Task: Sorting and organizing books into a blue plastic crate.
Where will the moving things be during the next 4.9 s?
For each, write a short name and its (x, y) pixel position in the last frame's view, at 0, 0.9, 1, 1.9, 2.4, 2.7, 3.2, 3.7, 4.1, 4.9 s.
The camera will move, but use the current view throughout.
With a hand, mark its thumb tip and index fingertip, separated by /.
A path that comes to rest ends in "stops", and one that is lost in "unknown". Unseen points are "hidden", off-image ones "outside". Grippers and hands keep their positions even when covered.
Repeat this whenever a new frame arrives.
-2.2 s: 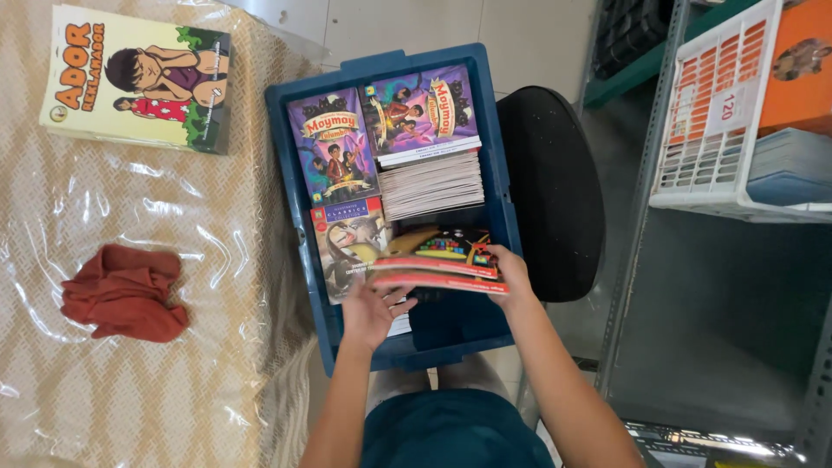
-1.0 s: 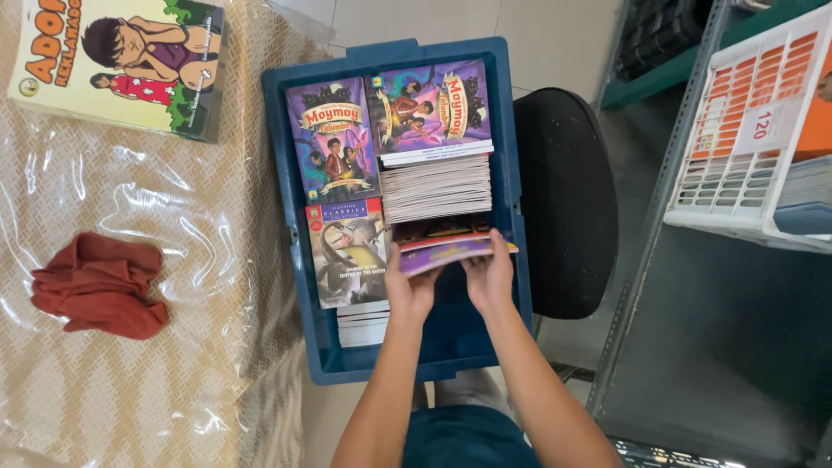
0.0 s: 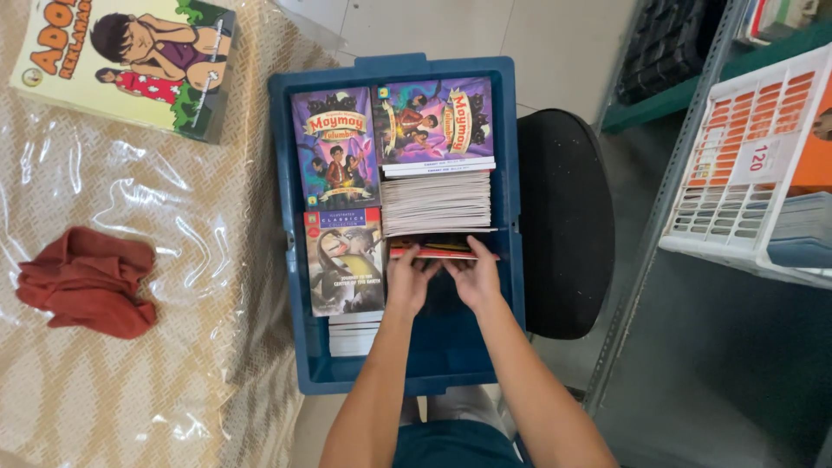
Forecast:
bunch of Baryo Silid picture books: (442, 250) (436, 237) (436, 239) (422, 240) (423, 242) (424, 255) (421, 268) (433, 302) (433, 302) hidden
left hand: (415, 247)/(415, 238) (400, 239)/(407, 236) (397, 238)/(405, 234) (384, 246)/(388, 244) (377, 233)/(390, 229) (394, 272)/(398, 261) (381, 266)/(393, 253) (396, 324)/(392, 306) outside/(225, 463) outside
right hand: (472, 239)/(463, 235) (479, 226)/(463, 222) (479, 228)/(462, 223) (475, 234)/(467, 228) (479, 225)/(466, 230) (467, 263)/(458, 254) (469, 258)/(458, 251) (424, 295)/(423, 280) (269, 418)/(262, 372) outside

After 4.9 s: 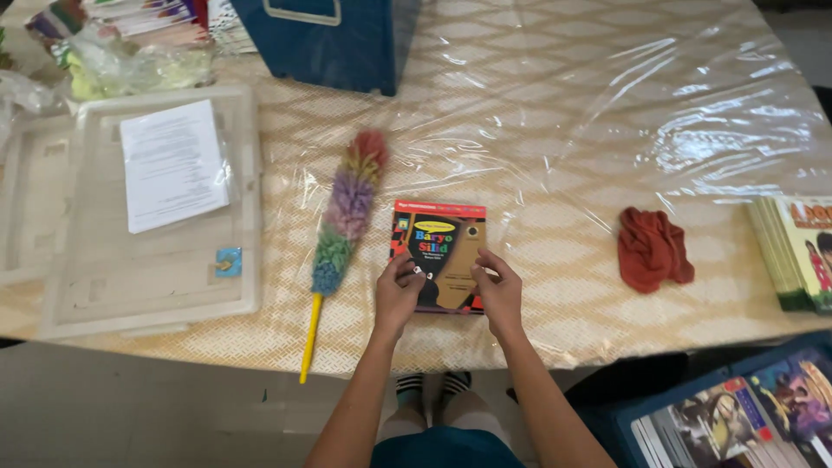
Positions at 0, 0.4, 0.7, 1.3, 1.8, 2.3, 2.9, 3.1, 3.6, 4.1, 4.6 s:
bunch of Baryo Silid picture books: (438, 256) (448, 259) (446, 260) (449, 262) (457, 269) (463, 269) (463, 273) (465, 277) (465, 277) (467, 243) (453, 248)
left hand: (422, 277)/(409, 255) (409, 268)/(394, 248) (411, 269)/(400, 252) (412, 267)/(403, 256) (421, 276)/(407, 255) (428, 269)/(413, 251) (423, 262)/(412, 253) (428, 255)/(418, 262) (428, 259)/(420, 264) (408, 235)/(402, 215) (398, 237)/(398, 223)
right hand: (475, 266)/(479, 250) (484, 261)/(495, 240) (482, 265)/(494, 250) (487, 261)/(497, 245) (492, 269)/(502, 260) (496, 270)/(501, 265) (495, 276)/(500, 264) (498, 278)/(502, 265) (495, 282)/(504, 266) (500, 253)/(515, 231) (495, 239)/(498, 227)

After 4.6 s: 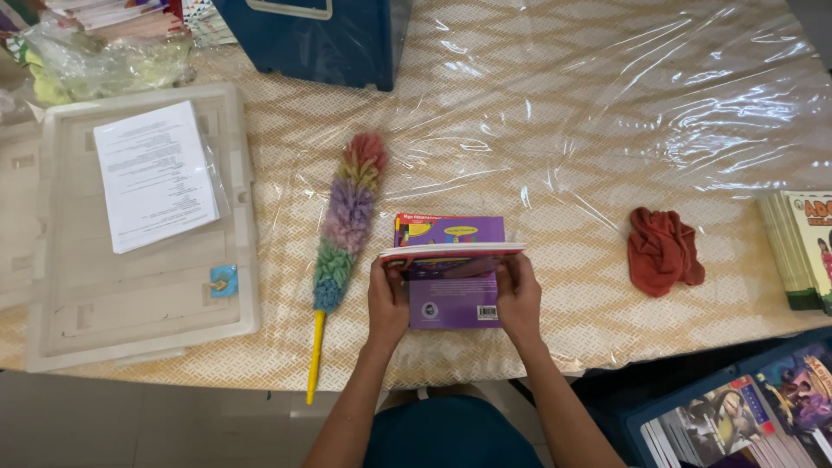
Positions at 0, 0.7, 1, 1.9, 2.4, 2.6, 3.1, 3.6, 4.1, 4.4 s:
bunch of Baryo Silid picture books: (452, 257) (453, 253) (449, 252) (582, 431) outside outside outside outside outside outside
left hand: (393, 271)/(392, 253) (391, 266)/(393, 257) (391, 268)/(394, 266) (513, 353)/(522, 351) outside outside outside outside (691, 460)/outside outside/(690, 467)
right hand: (500, 267)/(503, 253) (517, 258)/(495, 267) (515, 254)/(491, 260) outside/(622, 453) outside outside outside outside outside outside

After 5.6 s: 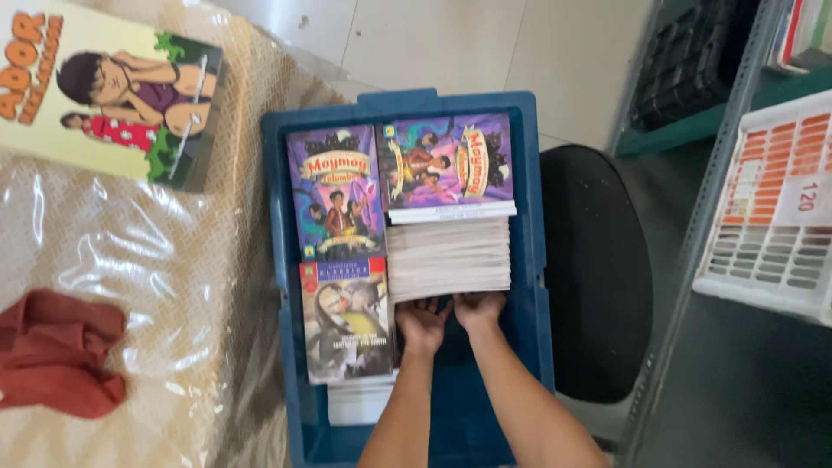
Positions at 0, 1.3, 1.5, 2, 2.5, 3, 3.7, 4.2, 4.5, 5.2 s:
bunch of Baryo Silid picture books: (452, 294) outside outside outside hidden hidden hidden hidden hidden hidden
left hand: (400, 296)/(413, 279) (371, 385)/(380, 364) (276, 467)/(273, 444) outside outside outside outside outside outside outside
right hand: (492, 278)/(482, 266) (412, 357)/(408, 336) (307, 444)/(303, 414) outside outside outside outside outside outside outside

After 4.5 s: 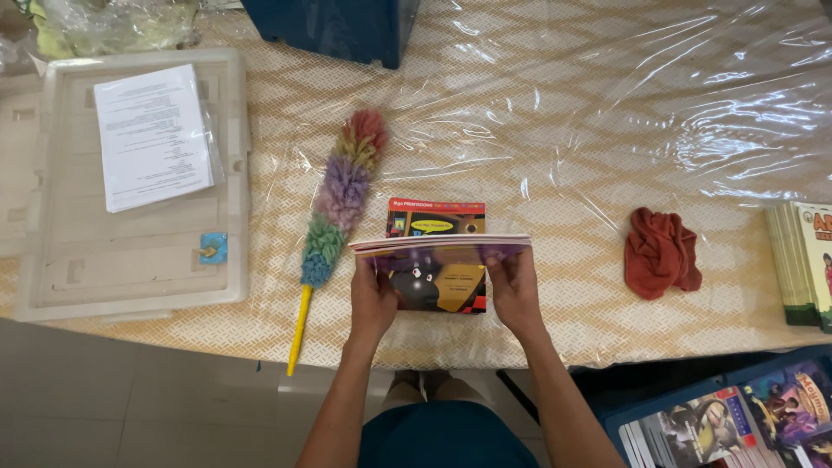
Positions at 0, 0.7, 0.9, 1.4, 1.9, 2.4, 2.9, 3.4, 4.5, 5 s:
bunch of Baryo Silid picture books: (442, 248) (442, 253) (440, 258) (443, 271) (540, 363) outside outside outside outside outside
left hand: (384, 282)/(375, 243) (384, 272)/(385, 254) (386, 271)/(386, 256) (390, 273)/(385, 240) (484, 327)/(494, 295) (616, 462)/(639, 434) outside outside outside outside
right hand: (490, 258)/(496, 246) (495, 261)/(491, 246) (490, 263)/(485, 249) (500, 290)/(506, 269) (595, 412)/(607, 394) outside outside outside outside outside

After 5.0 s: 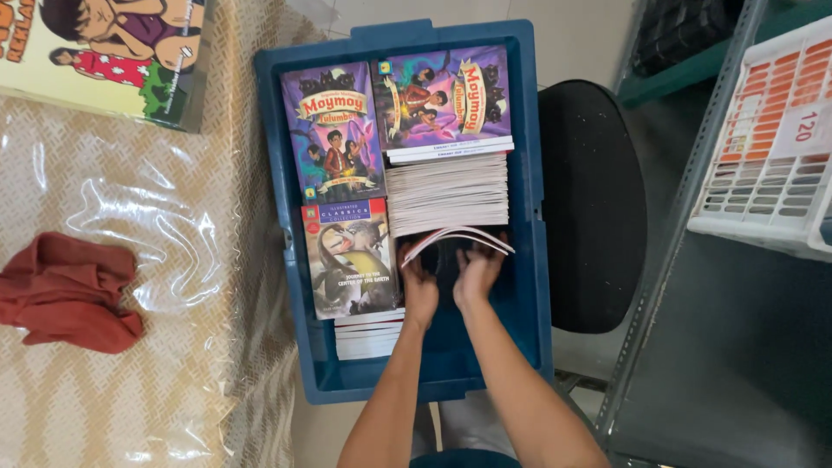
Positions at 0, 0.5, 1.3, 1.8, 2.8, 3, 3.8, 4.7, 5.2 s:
bunch of Baryo Silid picture books: (456, 238) (447, 249) (446, 244) (442, 246) (442, 234) (441, 247) (435, 258) outside outside
left hand: (431, 278)/(405, 242) (413, 265)/(413, 250) (398, 259)/(415, 246) (411, 254)/(422, 239) (400, 249)/(407, 237) (402, 248)/(407, 233) (396, 261)/(401, 250) outside outside
right hand: (470, 253)/(500, 233) (492, 258)/(479, 249) (447, 262)/(427, 244) (443, 250)/(428, 226) (458, 257)/(452, 249) (465, 282)/(462, 280) (476, 245)/(463, 241) outside/(218, 443) outside

